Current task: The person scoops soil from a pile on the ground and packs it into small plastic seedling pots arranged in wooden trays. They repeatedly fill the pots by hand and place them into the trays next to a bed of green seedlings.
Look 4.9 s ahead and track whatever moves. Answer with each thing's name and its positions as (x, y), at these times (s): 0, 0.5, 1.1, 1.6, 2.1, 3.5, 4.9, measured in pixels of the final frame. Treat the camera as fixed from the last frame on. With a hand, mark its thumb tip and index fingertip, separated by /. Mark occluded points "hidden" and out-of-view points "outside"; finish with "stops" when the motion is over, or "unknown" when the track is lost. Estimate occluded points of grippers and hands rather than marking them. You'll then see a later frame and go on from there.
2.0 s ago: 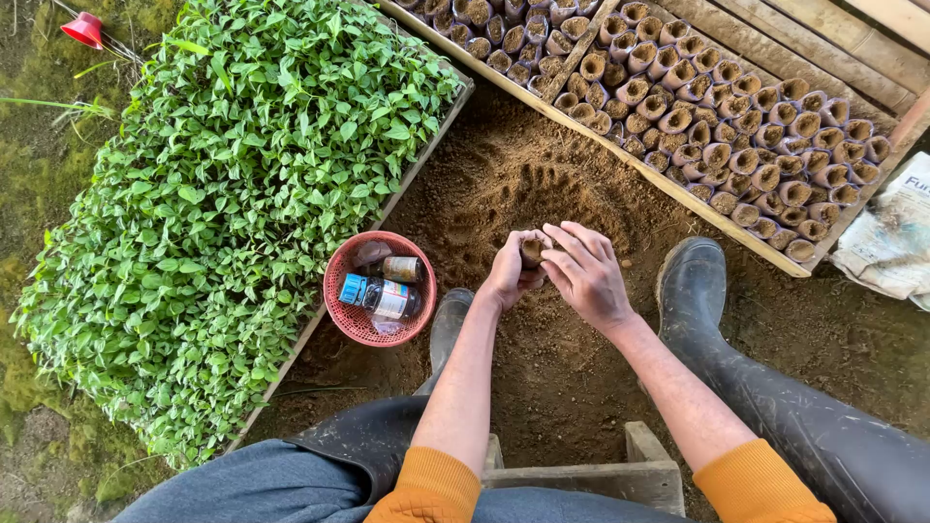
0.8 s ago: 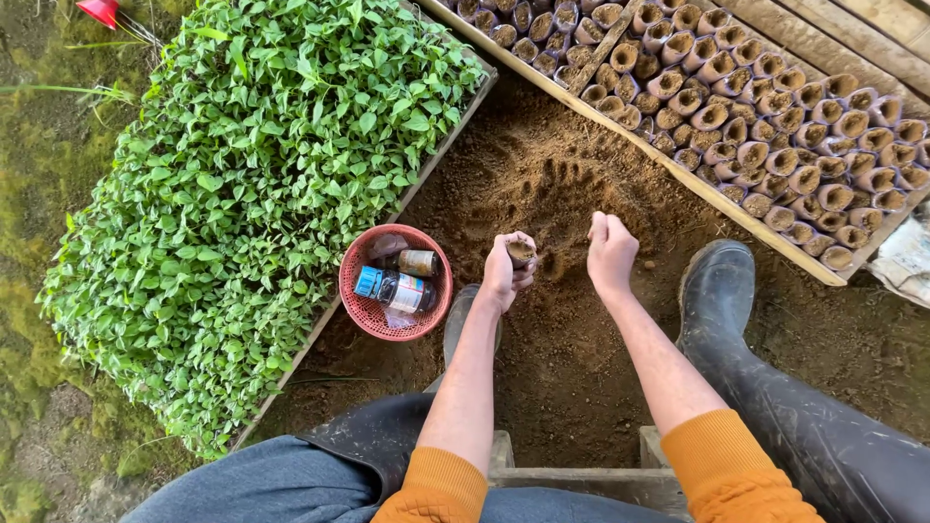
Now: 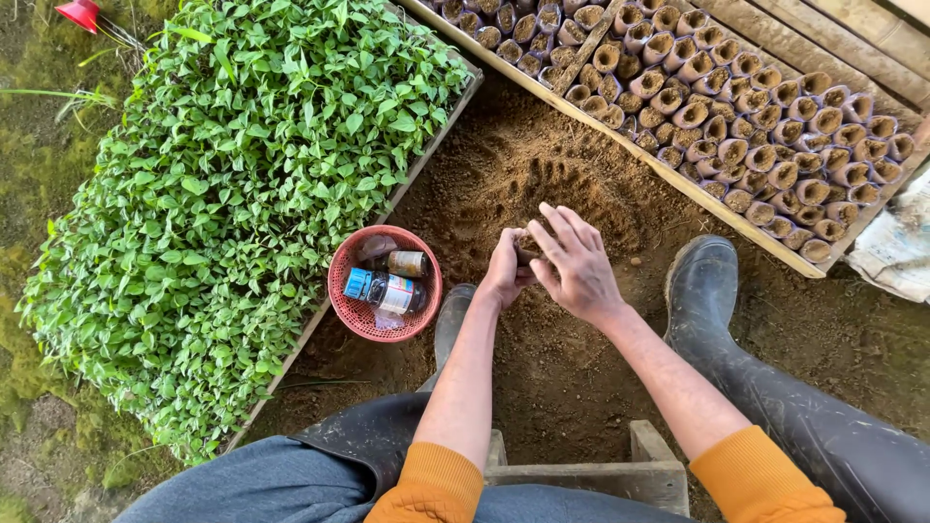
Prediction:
left hand: (522, 225)/(534, 246) (531, 228)/(550, 243) (529, 227)/(546, 247) (542, 229)/(543, 248) (541, 236)/(546, 250) (541, 225)/(549, 244) (537, 224)/(553, 223)
right hand: (536, 260)/(531, 225) (532, 278)/(523, 241) (540, 271)/(533, 252) (538, 267)/(550, 261) (547, 266)/(546, 256) (537, 276)/(534, 238) (534, 273)/(530, 245)

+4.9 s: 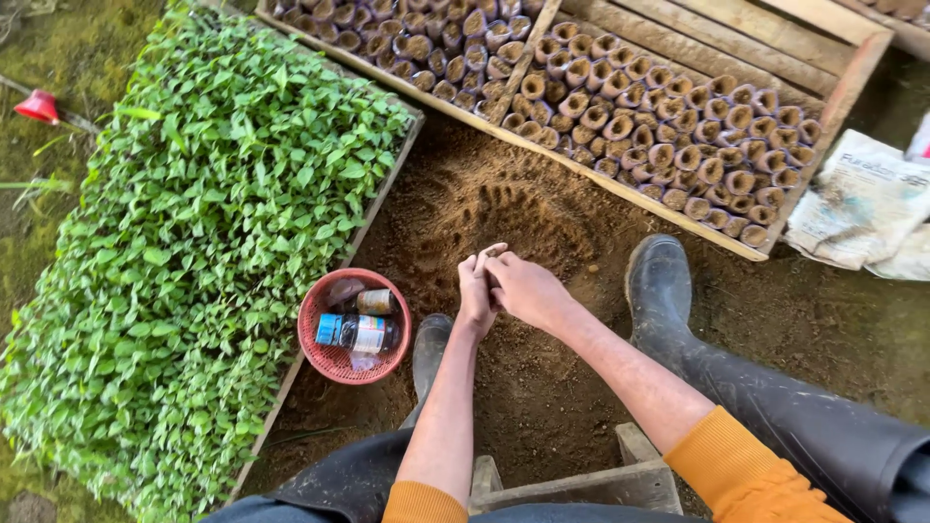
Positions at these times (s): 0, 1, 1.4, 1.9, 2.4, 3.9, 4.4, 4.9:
small soil-filled plastic seedling pot: (490, 273) (748, 45) (712, 58) (711, 69) hidden hidden hidden hidden
left hand: (489, 248)/(505, 244) (551, 308)/(495, 261) (549, 307)/(492, 264) (548, 307)/(492, 262) (548, 306)/(492, 260) (334, 352)/(329, 352) (334, 375)/(336, 376) (333, 354)/(331, 345)
right hand: (492, 295)/(485, 269) (709, 75)/(717, 56) (681, 78)/(690, 66) (699, 73)/(683, 72) (723, 36)/(731, 12) (490, 287)/(488, 256) (478, 290)/(477, 262) (470, 279)/(465, 264)

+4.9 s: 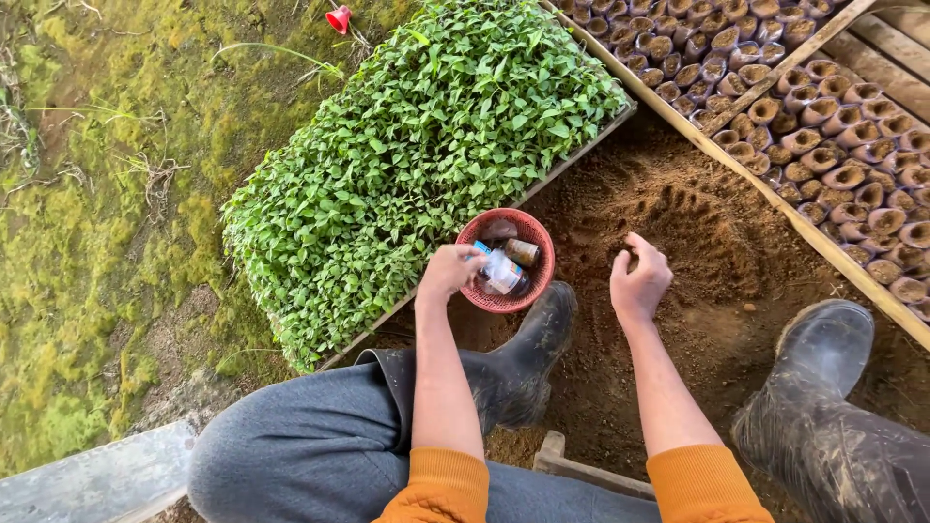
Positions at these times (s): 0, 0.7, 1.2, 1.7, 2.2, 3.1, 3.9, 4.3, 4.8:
small translucent plastic seedling bag: (498, 269) (681, 233) (689, 223) (674, 219) (672, 224) (637, 254) (607, 243) (619, 236) (649, 264)
left hand: (485, 263)/(483, 256) (642, 207)/(643, 194) (659, 200)/(665, 191) (676, 222)/(660, 196) (679, 225)/(663, 195) (665, 296)/(646, 282) (628, 273)/(611, 272) (632, 265)/(617, 242) (671, 302)/(651, 291)
right hand: (627, 251)/(629, 236) (698, 230)/(693, 236) (707, 224)/(703, 229) (683, 225)/(681, 225) (659, 231)/(666, 222) (670, 236)/(672, 226) (648, 257)/(655, 257) (608, 284)/(602, 263) (668, 275)/(664, 256)

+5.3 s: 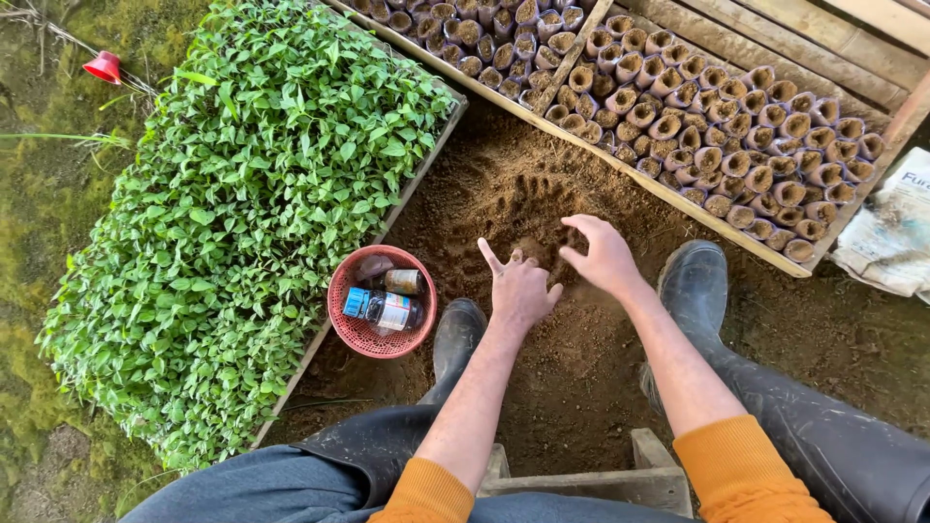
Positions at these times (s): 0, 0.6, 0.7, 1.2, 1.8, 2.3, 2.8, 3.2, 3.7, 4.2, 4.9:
small translucent plastic seedling bag: (526, 260) (520, 251) (526, 253) (484, 256) (515, 254) (492, 260) (518, 254) (490, 250) (486, 263) (523, 260) (503, 263)
left hand: (558, 288)/(541, 283) (543, 285)/(537, 280) (545, 283)/(540, 280) (507, 284)/(501, 285) (527, 286)/(532, 268) (513, 286)/(503, 287) (536, 282)/(537, 282) (508, 276)/(511, 280) (504, 287)/(499, 295) (540, 285)/(535, 277) (524, 294)/(519, 292)
right hand: (558, 250)/(558, 219) (539, 254)/(536, 230) (585, 231)/(586, 213) (529, 250)/(538, 255) (525, 261)/(512, 238) (525, 280)/(516, 270) (575, 237)/(579, 224) (517, 283)/(539, 267) (527, 273)/(518, 254) (552, 264)/(527, 260) (539, 266)/(529, 252)

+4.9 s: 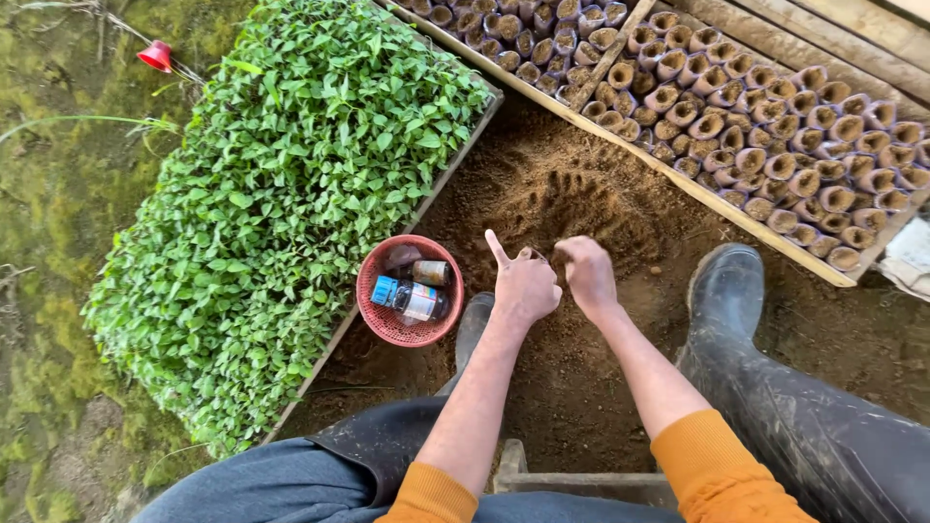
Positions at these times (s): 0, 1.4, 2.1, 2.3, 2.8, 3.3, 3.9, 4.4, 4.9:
small translucent plastic seedling bag: (530, 256) (538, 251) (559, 255) (563, 252) (542, 247) (515, 255) (535, 248) (553, 247) (558, 245)
left hand: (550, 287)/(545, 286) (556, 282)/(548, 275) (571, 283)/(569, 276) (568, 262)/(577, 263) (524, 229)/(558, 230) (505, 233)/(524, 243) (529, 228)/(550, 239) (553, 228)/(566, 242) (566, 223)/(567, 240)
right hand: (565, 263)/(555, 248) (563, 248)/(555, 243) (581, 262)/(565, 255) (580, 260)/(575, 253) (545, 255)/(545, 255) (542, 270)/(535, 238) (536, 251)/(531, 239) (566, 248)/(559, 243) (579, 245)/(561, 243)

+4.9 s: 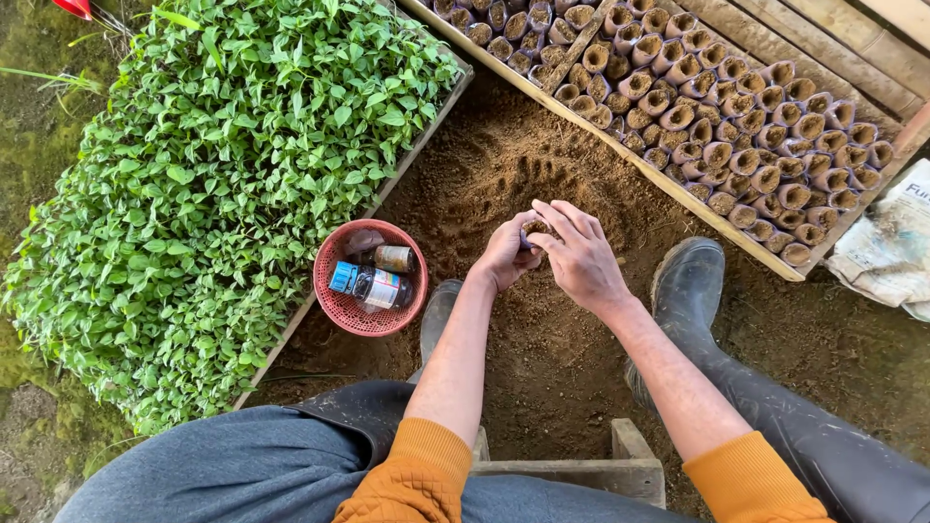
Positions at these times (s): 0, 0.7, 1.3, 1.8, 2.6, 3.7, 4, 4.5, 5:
small translucent plastic seedling bag: (530, 238) (527, 238) (499, 235) (492, 235) (525, 241) (488, 232) (519, 231) (530, 237) (527, 237)
left hand: (539, 215)/(539, 233) (531, 212)/(542, 230) (498, 210)/(514, 219) (490, 213)/(505, 226) (527, 215)/(544, 229) (483, 210)/(501, 223) (514, 209)/(529, 232) (533, 211)/(537, 233) (533, 209)/(538, 226)
right hand: (552, 240)/(533, 238) (553, 238)/(521, 228) (543, 237)/(550, 205) (518, 230)/(513, 225) (551, 249)/(522, 232) (519, 227)/(514, 218) (522, 240)/(522, 212) (530, 257)/(530, 227) (522, 261)/(522, 231)

